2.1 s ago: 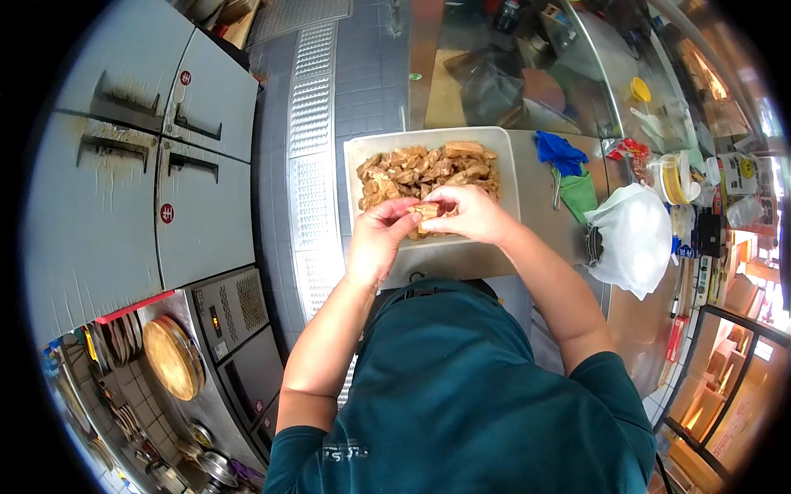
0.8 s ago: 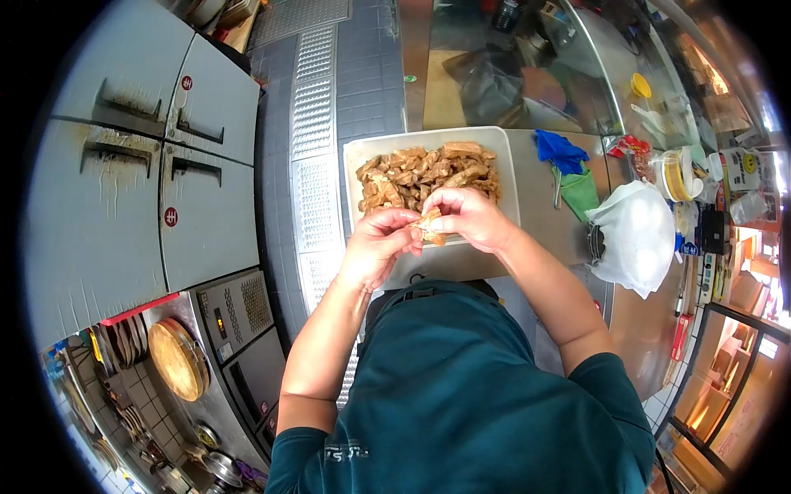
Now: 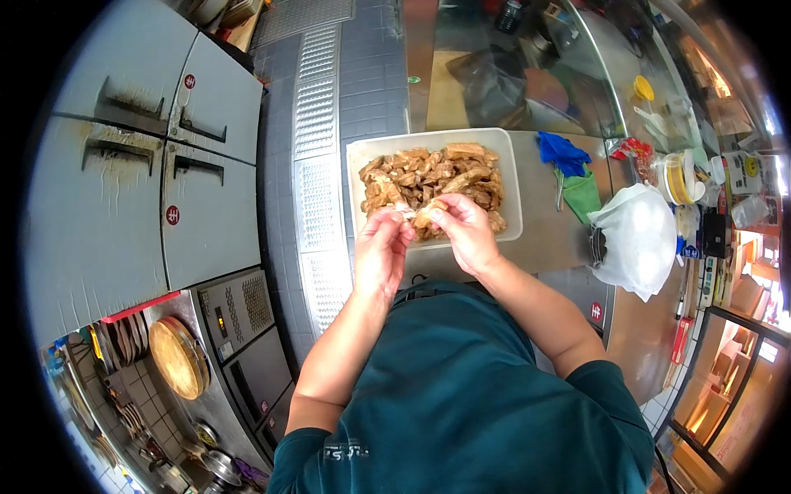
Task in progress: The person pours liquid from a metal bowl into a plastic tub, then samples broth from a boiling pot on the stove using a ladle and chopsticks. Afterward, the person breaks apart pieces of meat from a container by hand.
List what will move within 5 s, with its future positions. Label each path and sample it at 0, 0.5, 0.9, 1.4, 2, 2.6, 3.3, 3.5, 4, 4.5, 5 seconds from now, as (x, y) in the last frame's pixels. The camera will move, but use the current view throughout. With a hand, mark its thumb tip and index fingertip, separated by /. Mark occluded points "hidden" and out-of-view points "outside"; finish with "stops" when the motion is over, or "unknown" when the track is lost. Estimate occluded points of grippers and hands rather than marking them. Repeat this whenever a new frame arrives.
tiny pale meat scrap: (403, 211) (391, 224) (415, 228) (477, 185) hidden hidden hidden hidden hidden hidden hidden
small golden meat chunk: hidden hidden hidden hidden hidden hidden (395, 203) (409, 210) (420, 213) (420, 224) (451, 203)
left hand: (392, 214)/(392, 208) (388, 227)/(386, 218) (413, 238)/(409, 226) (359, 236)/(353, 223) (335, 263)/(331, 254) (329, 262)/(326, 255) (400, 216)/(395, 207) (411, 222)/(408, 215) (422, 227)/(419, 220) (422, 238)/(420, 232) (392, 226)/(391, 219)
right hand: (438, 211)/(437, 198) (444, 207)/(451, 183) (423, 233)/(421, 221) (478, 193)/(482, 176) (412, 187)/(411, 177) (418, 167)/(418, 163) (406, 209)/(404, 202) (419, 217)/(419, 210) (432, 219)/(429, 211) (429, 231)/(425, 225) (455, 204)/(453, 200)

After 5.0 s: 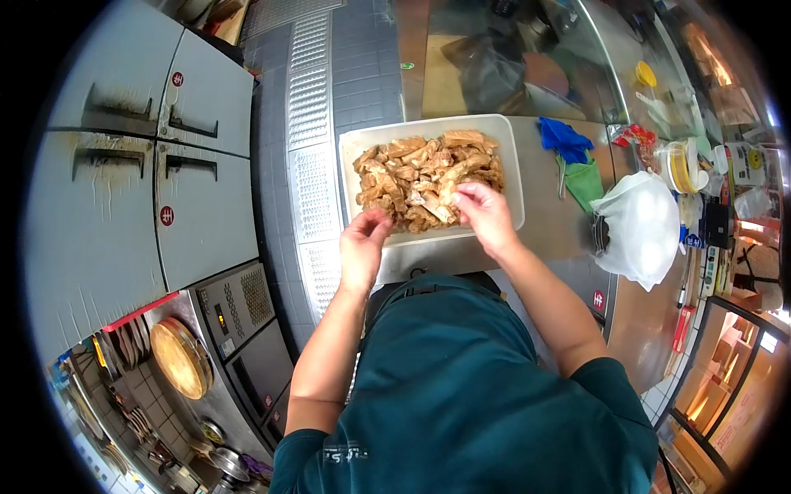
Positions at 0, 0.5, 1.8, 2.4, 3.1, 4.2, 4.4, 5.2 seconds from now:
small golden meat chunk: (450, 195) (465, 182) (549, 192) (535, 188) (505, 184) (449, 202) (444, 205) (400, 204)
left hand: (389, 221)/(387, 213) (362, 232)/(358, 220) (478, 209)/(477, 206) (453, 195)/(465, 184) (383, 202)/(381, 188) (440, 214)/(436, 206) (434, 214)/(430, 205) (399, 216)/(396, 211)
right hand: (454, 197)/(452, 192) (472, 186)/(472, 179) (555, 198)/(554, 193) (542, 195)/(540, 190) (511, 189)/(510, 184) (453, 211)/(457, 203) (456, 212)/(454, 205) (609, 472)/(591, 475)

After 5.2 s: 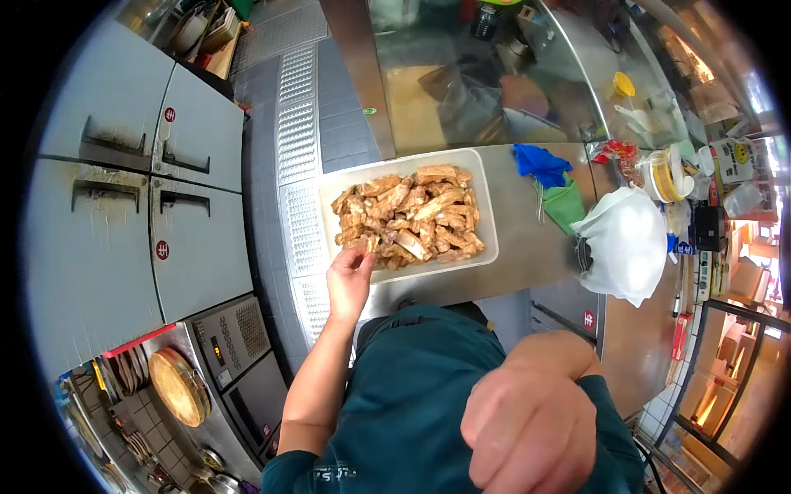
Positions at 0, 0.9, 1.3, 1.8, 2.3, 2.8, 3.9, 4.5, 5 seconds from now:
small golden meat chunk: (372, 245) (391, 253) (396, 255) (404, 257) (425, 258) (433, 258) (429, 254) (423, 261) (419, 266)
left hand: (372, 257)/(369, 252) (389, 265)/(392, 258) (391, 270)/(392, 266) (400, 270)/(398, 268) (417, 270)/(415, 274) (436, 277)/(432, 266) (430, 269)/(425, 271) (424, 277)/(421, 278) (414, 276)/(409, 275)
right hand: outside (399, 264)/(399, 248) (400, 266)/(403, 257) (407, 269)/(412, 258) (427, 272)/(428, 260) (434, 267)/(434, 257) (435, 267)/(437, 259) (427, 268)/(430, 263) (434, 269)/(437, 267)

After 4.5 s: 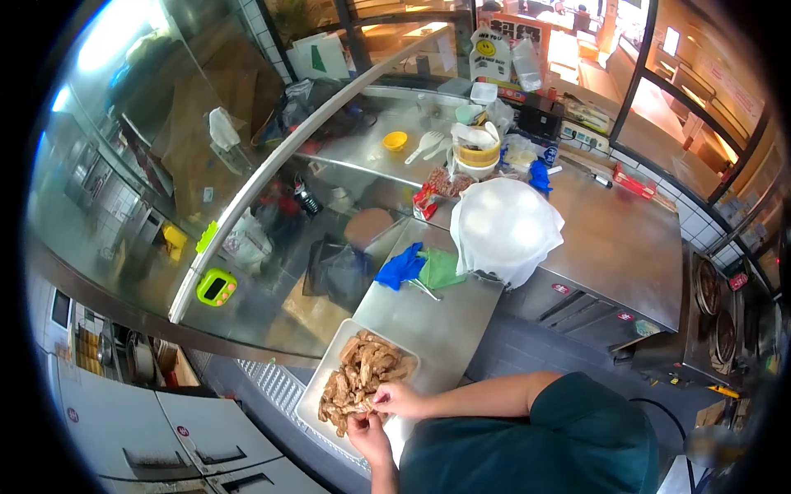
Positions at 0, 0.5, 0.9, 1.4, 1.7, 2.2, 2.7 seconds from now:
small golden meat chunk: (366, 406) (365, 411) (345, 428) (359, 421) (368, 423) outside hidden
left hand: (373, 414)/(371, 416) (367, 418)/(363, 421) (351, 429)/(349, 428) (366, 419)/(363, 418) (372, 429)/(370, 430) outside outside
right hand: (374, 407)/(376, 403) (375, 405)/(378, 402) (368, 383)/(367, 380) (344, 419)/(339, 412) (349, 449)/(349, 465) outside outside

